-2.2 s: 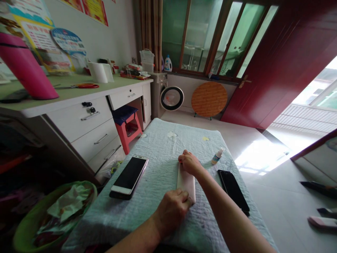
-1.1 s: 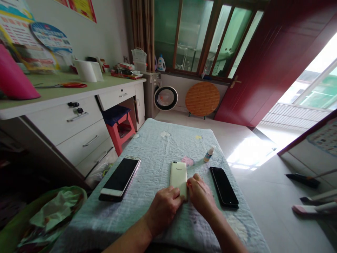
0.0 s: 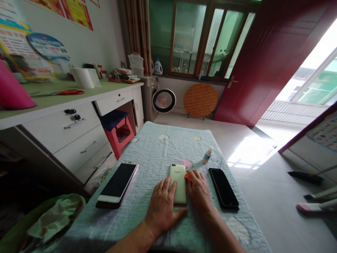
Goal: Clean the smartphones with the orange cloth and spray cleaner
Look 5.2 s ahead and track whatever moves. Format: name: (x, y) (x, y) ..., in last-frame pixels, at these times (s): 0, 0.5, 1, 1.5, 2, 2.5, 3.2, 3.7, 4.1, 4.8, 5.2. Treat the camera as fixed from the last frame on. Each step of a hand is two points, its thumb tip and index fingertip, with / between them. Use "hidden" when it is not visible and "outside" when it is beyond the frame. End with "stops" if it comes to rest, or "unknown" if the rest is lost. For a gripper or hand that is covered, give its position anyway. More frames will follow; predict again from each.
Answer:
white-backed smartphone with gold trim: (178, 184) (178, 183) (176, 181) (173, 173) (180, 178) (190, 184) (225, 182) (222, 184) (222, 184) (225, 186) (225, 186)
orange cloth: (187, 176) (189, 177) (190, 177) (188, 179) (195, 182) (195, 182) (195, 182) (195, 182) (195, 182) (190, 178) (189, 175)
left hand: (187, 211)/(177, 183) (186, 200)/(178, 179) (181, 197)/(174, 178) (173, 179)/(172, 174) (182, 196)/(185, 179) (197, 216)/(198, 187) (168, 196)/(175, 191) (168, 197)/(175, 193) stops
right hand: (189, 178)/(184, 176) (191, 179)/(186, 174) (190, 181)/(188, 172) (186, 181)/(183, 176) (181, 185)/(187, 173) (187, 198)/(195, 175) (223, 188)/(232, 178) (220, 187)/(228, 179) (219, 188)/(228, 179) (188, 180)/(185, 180) (188, 174)/(185, 174)

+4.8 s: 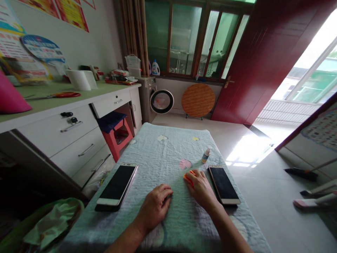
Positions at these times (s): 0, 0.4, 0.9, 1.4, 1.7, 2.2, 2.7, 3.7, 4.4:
orange cloth: (189, 178) (188, 175) (185, 178) (185, 179) (185, 178) (186, 180) (191, 178) (180, 200) (179, 171)
smartphone with white bezels: (118, 184) (118, 184) (117, 184) (122, 182) (122, 182) (167, 184) (173, 190) stops
left hand: (169, 199)/(176, 195) (169, 199)/(176, 196) (140, 178)/(140, 167) (128, 181)/(118, 170) (128, 178)/(118, 169) (168, 188)/(165, 173) (171, 213)/(172, 181) (179, 209)/(172, 184) (176, 209)/(171, 184)
right hand: (188, 180)/(185, 180) (187, 174)/(184, 175) (185, 180)/(182, 179) (185, 181)/(182, 181) (185, 181)/(182, 181) (186, 181)/(182, 181) (189, 179)/(186, 178) (182, 201)/(179, 206) (180, 170)/(179, 175)

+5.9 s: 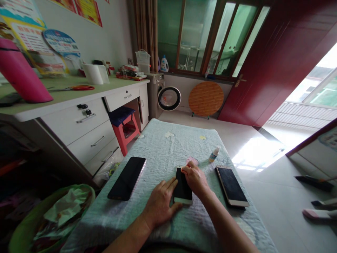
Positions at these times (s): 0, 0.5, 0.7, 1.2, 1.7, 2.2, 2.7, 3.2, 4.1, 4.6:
orange cloth: (184, 170) (184, 184) (184, 168) (179, 194) (185, 169) (180, 165) (178, 164) (190, 165) (195, 196) (193, 167)
left hand: (184, 205)/(181, 181) (184, 206)/(180, 183) (184, 205)/(180, 182) (182, 201)/(175, 173) (185, 206)/(183, 186) stops
right hand: (184, 171)/(182, 175) (188, 185)/(183, 189) (185, 167)/(183, 171) (179, 198)/(180, 206) (185, 168)/(183, 171) (183, 164)/(180, 167) (179, 164)/(177, 167) (190, 166)/(189, 168) (195, 195)/(192, 200) (194, 166)/(192, 168)

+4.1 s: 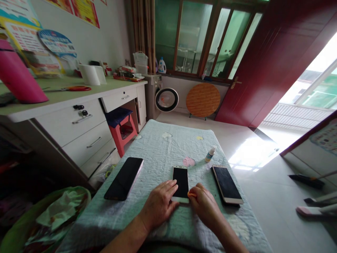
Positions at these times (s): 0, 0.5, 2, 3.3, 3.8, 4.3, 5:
orange cloth: (192, 195) (190, 166) (180, 165) (192, 203) (185, 168) (173, 164) (171, 168)
left hand: (178, 202)/(180, 187) (177, 202)/(179, 186) (177, 201)/(180, 187) (176, 200)/(180, 187) (178, 202)/(180, 191) (177, 201)/(181, 195) (175, 201)/(178, 202)
right hand: (191, 194)/(189, 199) (191, 165)/(189, 167) (182, 165)/(180, 166) (192, 203)/(191, 209) (185, 167)/(184, 170) (174, 163)/(172, 166) (170, 191)/(171, 197)

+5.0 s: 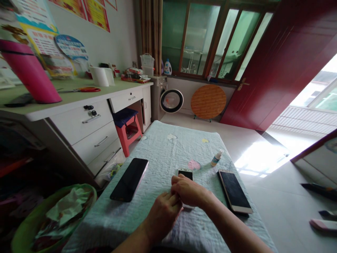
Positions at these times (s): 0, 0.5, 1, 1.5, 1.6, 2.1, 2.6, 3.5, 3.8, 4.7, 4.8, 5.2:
orange cloth: (176, 171) (174, 174) (176, 171) (176, 168) (177, 167) (190, 168) (186, 168) (195, 177) (198, 200) (188, 172) (186, 173) (184, 199)
right hand: (175, 195)/(176, 201) (178, 175)/(176, 180) (176, 196)/(176, 201) (179, 168)/(175, 171) (179, 168)/(176, 169) (192, 169)/(187, 170) (189, 169)/(185, 171) (197, 178)/(192, 180) (199, 200)/(195, 207) (192, 172)/(186, 175) (188, 173)/(183, 176) (186, 200)/(184, 210)

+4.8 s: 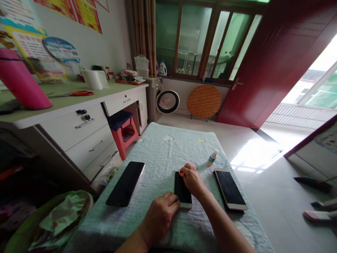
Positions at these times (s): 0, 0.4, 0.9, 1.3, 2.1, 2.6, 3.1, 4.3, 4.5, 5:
orange cloth: (182, 174) (180, 200) (180, 169) (176, 192) (183, 202) (189, 209) (188, 210) (187, 212) (186, 210) hidden
left hand: (176, 209)/(182, 208) (178, 205)/(181, 207) (177, 206)/(179, 211) (176, 203)/(174, 187) (176, 207)/(180, 190) (178, 208)/(180, 196) (177, 209)/(180, 197) (174, 201)/(181, 196) (174, 202)/(181, 196) (177, 204)/(182, 197)
right hand: (185, 174)/(180, 177) (183, 201)/(181, 211) (181, 169)/(177, 172) (177, 191)/(175, 198) (178, 205)/(173, 211) (192, 207)/(186, 214) (193, 209)/(186, 215) (193, 211)/(187, 217) (190, 209)/(185, 213) (176, 210)/(172, 213)

